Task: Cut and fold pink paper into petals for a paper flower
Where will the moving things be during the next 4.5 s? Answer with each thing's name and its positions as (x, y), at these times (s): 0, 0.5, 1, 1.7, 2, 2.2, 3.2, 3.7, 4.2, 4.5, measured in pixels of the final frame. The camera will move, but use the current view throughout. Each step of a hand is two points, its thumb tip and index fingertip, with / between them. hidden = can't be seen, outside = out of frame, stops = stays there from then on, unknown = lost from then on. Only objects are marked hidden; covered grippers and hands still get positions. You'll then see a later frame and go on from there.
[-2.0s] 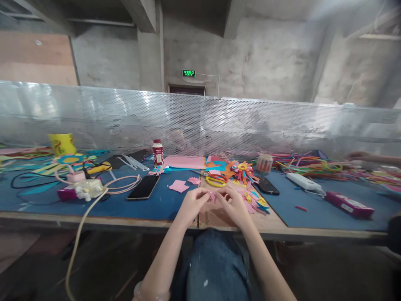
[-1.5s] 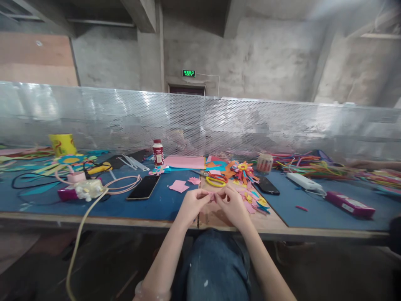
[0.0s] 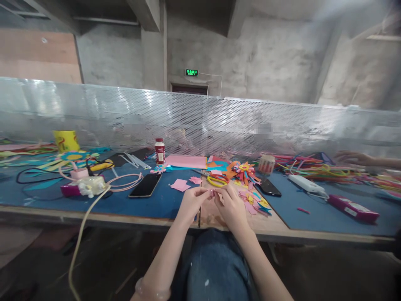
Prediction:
left hand: (211, 191)/(213, 193) (208, 188)/(208, 191) (210, 189)/(211, 191) (211, 191)/(213, 194) (210, 190)/(211, 192) (211, 190)/(212, 191) (214, 194)/(215, 195) (210, 185)/(212, 189) (205, 182)/(211, 192) (212, 189)/(215, 192)
right hand: (217, 194)/(214, 194) (214, 198)/(210, 191) (218, 193)/(213, 192) (217, 196)/(213, 195) (215, 199)/(211, 194) (217, 195)/(212, 192) (219, 196)/(216, 198) (217, 195)/(216, 197) (216, 196)/(212, 195) (217, 202)/(209, 199)

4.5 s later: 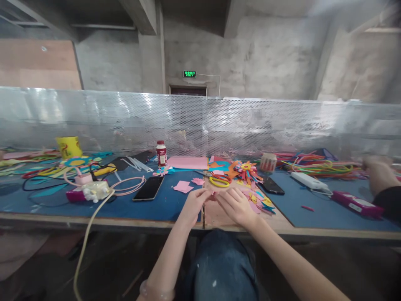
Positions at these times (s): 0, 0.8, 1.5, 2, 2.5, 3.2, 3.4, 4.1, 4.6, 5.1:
small folded pink paper petal: (212, 195) (196, 180) (198, 178) (199, 182) (199, 182) (198, 182) (198, 182) hidden hidden hidden
pink paper square: (183, 186) (183, 186) (183, 186) (182, 186) (185, 187) (185, 187) (186, 187) (188, 180) (194, 170) (201, 167)
left hand: (215, 190)/(219, 193) (194, 176)/(197, 179) (183, 184)/(183, 184) (188, 191)/(185, 192) (190, 193)/(186, 193) (190, 190)/(188, 192) (188, 188)/(185, 190) (186, 181)/(186, 184) (189, 164)/(195, 170) (193, 168)/(198, 173)
right hand: (221, 203)/(213, 200) (199, 179)/(196, 178) (201, 176)/(201, 179) (199, 184)/(200, 185) unknown

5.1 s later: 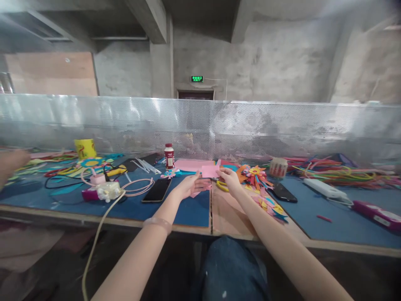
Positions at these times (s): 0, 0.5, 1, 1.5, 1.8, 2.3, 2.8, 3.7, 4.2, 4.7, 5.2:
pink paper square: (209, 171) (208, 180) (204, 176) (208, 173) (209, 172) (210, 173) stops
left hand: (201, 171)/(206, 177) (207, 179)/(207, 180) (204, 177)/(202, 176) (207, 179)/(205, 179) (208, 179)/(208, 180) (210, 182)/(210, 181) (210, 183)/(211, 183) stops
right hand: (216, 171)/(218, 173) (215, 174)/(213, 174) (206, 186)/(205, 181) (208, 180)/(208, 182) (209, 177)/(209, 182) stops

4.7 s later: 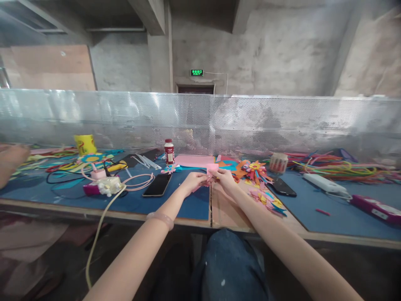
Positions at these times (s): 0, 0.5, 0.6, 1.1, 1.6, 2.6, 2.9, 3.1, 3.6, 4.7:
pink paper square: (212, 169) (212, 170) (212, 170) (212, 168) (211, 169) (209, 168) (208, 168) (207, 175) (203, 175) (203, 175)
left hand: (211, 178)/(212, 179) (211, 178)/(211, 179) (211, 177)/(210, 178) (208, 175)/(208, 174) (208, 175)/(208, 175) (204, 172)/(205, 171) (205, 172)/(205, 171) (207, 173)/(206, 174) (207, 173)/(206, 175) (205, 168)/(206, 171)
right hand: (211, 171)/(213, 176) (210, 171)/(212, 176) (210, 171)/(211, 176) (210, 172)/(213, 177) (209, 172)/(211, 176) (220, 163)/(216, 169) (210, 170)/(212, 178) (209, 173)/(212, 179) (205, 178)/(210, 184) (206, 176)/(206, 181)

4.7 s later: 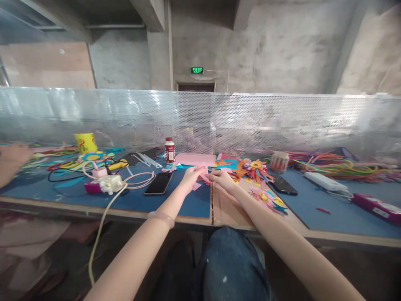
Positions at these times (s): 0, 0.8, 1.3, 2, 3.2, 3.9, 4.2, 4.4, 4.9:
pink paper square: (204, 173) (207, 168) (207, 167) (208, 171) (208, 166) (218, 174) (220, 180) (220, 182) (226, 181)
scissors with yellow and red handles: hidden hidden hidden hidden (222, 175) (213, 155) (214, 154) (215, 154) (228, 154)
left hand: (206, 167)/(206, 170) (207, 170)/(207, 173) (207, 169)/(205, 171) (206, 171)/(206, 172) (203, 167)/(204, 165) (213, 173)/(214, 174) (215, 179)/(216, 180) (215, 181)/(212, 184) (220, 179)/(221, 179)
right hand: (207, 175)/(207, 179) (207, 175)/(209, 181) (206, 177)/(207, 181) (211, 171)/(213, 178) (223, 175)/(226, 173) (211, 170)/(217, 159) (212, 171)/(220, 155) (214, 173)/(222, 154) (221, 166)/(229, 154)

